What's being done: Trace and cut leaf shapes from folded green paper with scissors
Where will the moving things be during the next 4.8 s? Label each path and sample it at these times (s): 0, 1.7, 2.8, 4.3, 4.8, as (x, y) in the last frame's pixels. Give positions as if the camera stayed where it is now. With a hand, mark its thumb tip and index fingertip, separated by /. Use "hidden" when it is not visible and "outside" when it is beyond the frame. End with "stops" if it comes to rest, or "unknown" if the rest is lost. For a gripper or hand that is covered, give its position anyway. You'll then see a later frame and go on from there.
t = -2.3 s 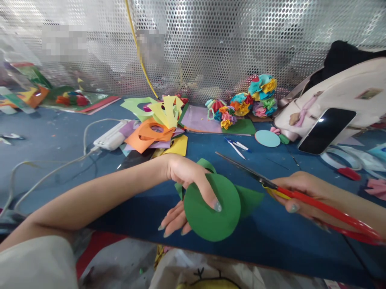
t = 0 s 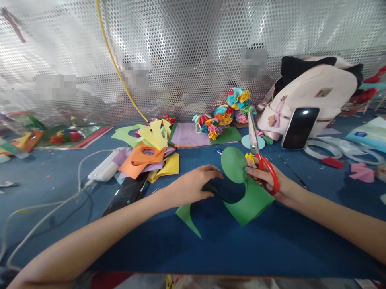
red and yellow scissors: (258, 158) (256, 160) (261, 160) (253, 162) (274, 152)
green paper circle: (235, 165) (230, 169) (241, 139) (253, 141) (253, 141)
green paper scrap with round hole: (242, 202) hidden (116, 159) stops
folded green paper sheet: (228, 136) (228, 136) hidden (232, 135) (231, 151)
right hand: (242, 170)/(251, 169) (240, 173)/(248, 172) (246, 169)/(256, 170) (241, 176)/(247, 174) (252, 159)/(261, 158)

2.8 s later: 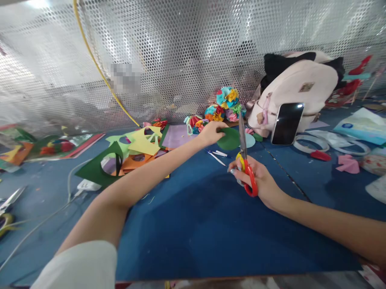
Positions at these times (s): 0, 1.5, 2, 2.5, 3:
red and yellow scissors: (245, 161) (237, 163) (256, 152) (243, 148) hidden
green paper circle: (229, 139) (242, 141) stops
folded green paper sheet: hidden (220, 136) (214, 152) (215, 196) (220, 210)
left hand: (225, 135)/(230, 132) (225, 135)/(224, 131) (204, 145)/(205, 142) (201, 179)/(194, 155) (189, 204)/(200, 172)
right hand: (230, 170)/(241, 170) (225, 178)/(232, 175) (235, 160)/(245, 158) (232, 162)/(240, 158) unknown

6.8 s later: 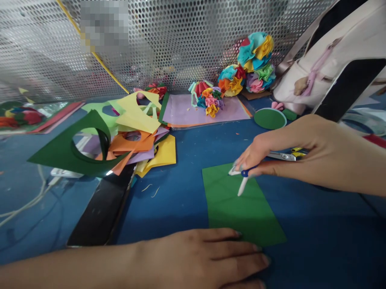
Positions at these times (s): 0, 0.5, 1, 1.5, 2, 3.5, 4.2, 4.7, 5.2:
white and blue drawing compass: hidden (225, 194) (241, 217) (257, 207) (243, 215) (244, 175) (245, 177) (233, 208) (249, 205)

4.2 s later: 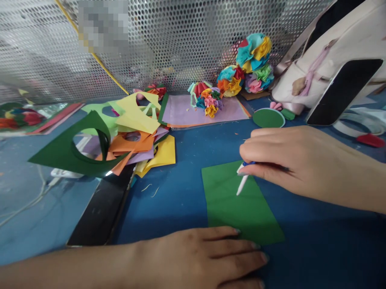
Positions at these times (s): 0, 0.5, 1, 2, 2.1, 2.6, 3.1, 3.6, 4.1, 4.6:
white and blue drawing compass: (243, 176) (231, 207) (247, 203) (262, 197) (259, 190) (250, 177) (262, 185) (261, 193) (263, 199) (254, 185)
right hand: (240, 167)/(266, 171) (244, 195)/(236, 208) (268, 221)/(280, 241) (266, 186)/(266, 197) (266, 181)/(265, 192) (258, 161)/(256, 170) (276, 185)/(281, 190) (278, 197)/(292, 199) (270, 206)/(284, 193) (271, 189)/(281, 194)

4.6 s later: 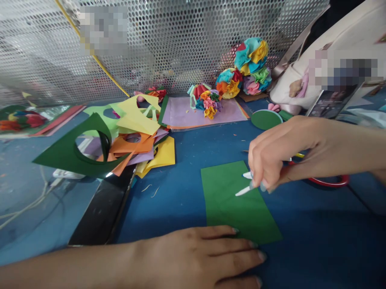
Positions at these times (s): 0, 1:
white and blue drawing compass: (250, 184) (251, 204)
right hand: (266, 188)/(274, 193) (249, 224)/(271, 199)

